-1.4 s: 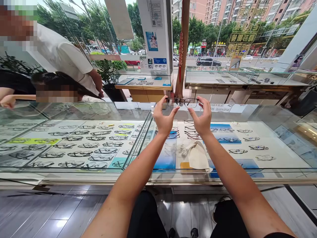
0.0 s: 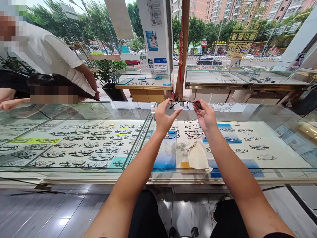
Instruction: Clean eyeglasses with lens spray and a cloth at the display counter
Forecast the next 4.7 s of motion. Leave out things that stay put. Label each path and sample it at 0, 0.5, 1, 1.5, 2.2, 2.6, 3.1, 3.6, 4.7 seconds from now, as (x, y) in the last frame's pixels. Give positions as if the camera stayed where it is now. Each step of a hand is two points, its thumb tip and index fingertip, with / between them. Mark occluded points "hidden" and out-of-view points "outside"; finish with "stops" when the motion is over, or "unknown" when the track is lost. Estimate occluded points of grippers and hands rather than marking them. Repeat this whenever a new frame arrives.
dark thin-framed eyeglasses: (184, 104) (188, 105) (182, 108) (189, 104) (169, 115) (167, 123) stops
white drawer with glass front: hidden hidden hidden hidden (184, 198) (184, 198) (184, 198) (186, 187) (192, 211)
left hand: (183, 109)/(174, 100) (181, 108)/(185, 109) (180, 112)/(186, 123) (185, 112)/(185, 124) (195, 195)/(183, 199) (175, 190)/(174, 190) (175, 178)/(175, 183) (173, 175)/(173, 181) (171, 223)/(169, 226)
right hand: (201, 100)/(196, 101) (189, 108)/(185, 104) (184, 114)/(183, 110) (185, 112)/(188, 113) (174, 119)/(175, 120) (170, 121)/(173, 124) (174, 122)/(174, 125) (222, 170)/(218, 170) (203, 160)/(208, 161)

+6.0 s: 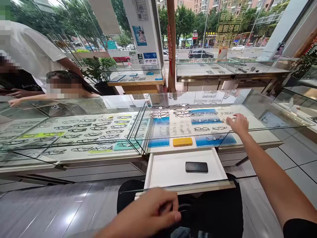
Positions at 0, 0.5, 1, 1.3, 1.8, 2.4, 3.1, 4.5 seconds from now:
thin metal-framed eyeglasses: (181, 113) (181, 113) (185, 114) (187, 121) (191, 154) (182, 121) (186, 129) (187, 124)
left hand: (181, 215)/(172, 217) (185, 115)/(183, 114) (182, 116)/(182, 116) (184, 124)/(182, 123) (186, 154)/(186, 155) (180, 124)/(181, 125) (183, 132)/(183, 134) (183, 127)/(183, 129)

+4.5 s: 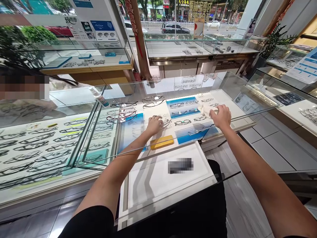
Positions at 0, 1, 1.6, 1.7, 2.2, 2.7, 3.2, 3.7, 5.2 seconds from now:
thin metal-framed eyeglasses: (165, 124) (165, 128) (161, 131) stops
black-framed eyeglasses: (154, 102) (154, 102) (154, 102) (154, 102) (156, 101) (157, 101) (161, 116) (175, 175) (160, 113)
left hand: (162, 124)/(163, 126) (163, 127)/(162, 128) (163, 128)/(164, 127) (167, 135)/(167, 135) (167, 112)/(165, 113) (155, 103)/(153, 102) (157, 121)/(155, 120) (167, 170)/(169, 173) (159, 115)/(159, 116)

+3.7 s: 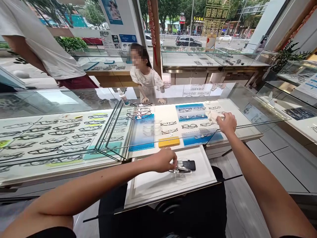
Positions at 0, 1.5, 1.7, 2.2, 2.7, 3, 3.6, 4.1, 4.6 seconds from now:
cream cleaning cloth: (213, 116) (215, 118) (215, 118) (214, 117) (199, 113) (168, 108) (192, 121) (203, 117) (204, 118)
black-framed eyeglasses: (180, 171) (169, 115) (169, 115) (166, 115) stops
reddish thin-framed eyeglasses: (139, 114) (139, 114) (139, 114) (139, 114) (139, 114) (139, 114) (139, 114) (144, 114) (152, 177)
left hand: (173, 166)/(174, 169) (168, 117)/(167, 118) (169, 117)/(168, 117) (177, 133)/(175, 136) (161, 170)/(147, 173) (148, 166)/(134, 173) (137, 122)/(137, 122) (142, 117)/(141, 118) (149, 171)/(148, 173)
right hand: (219, 117)/(220, 116) (220, 117)/(221, 118) (220, 117)/(221, 118) (215, 117)/(219, 111) (201, 113)/(200, 113) (170, 108)/(168, 108) (196, 123)/(193, 121) (207, 119)/(204, 117) (208, 119)/(205, 117)

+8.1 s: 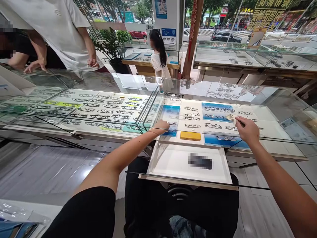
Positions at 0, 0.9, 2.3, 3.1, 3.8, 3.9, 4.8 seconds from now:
dark thin-framed eyeglasses: (172, 97) (175, 97) (183, 156) (175, 113) (172, 115) stops
left hand: (166, 129)/(165, 131) (171, 102)/(170, 103) (175, 154)/(176, 156) (173, 114)/(174, 116) unknown

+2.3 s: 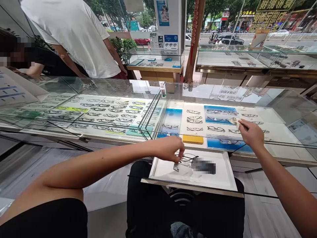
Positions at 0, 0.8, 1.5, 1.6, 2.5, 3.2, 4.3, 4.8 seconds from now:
dark thin-framed eyeglasses: (185, 161) (177, 117) (174, 118) stops
cream cleaning cloth: (235, 121) (234, 121) (234, 121) (234, 121) (235, 122) (238, 123) (222, 118) (219, 118)
white drawer with glass front: (192, 169) (192, 169) (192, 169) (192, 169) (192, 169) (193, 183) (195, 157) (195, 150)
left hand: (177, 158)/(178, 160) (175, 117)/(177, 119) unknown
right hand: (240, 125)/(236, 122) (240, 125)/(237, 122) (240, 125)/(237, 122) (241, 125)/(237, 121) (241, 125)/(237, 122) (244, 125)/(241, 123) (224, 118)/(223, 117) (220, 118)/(224, 116)

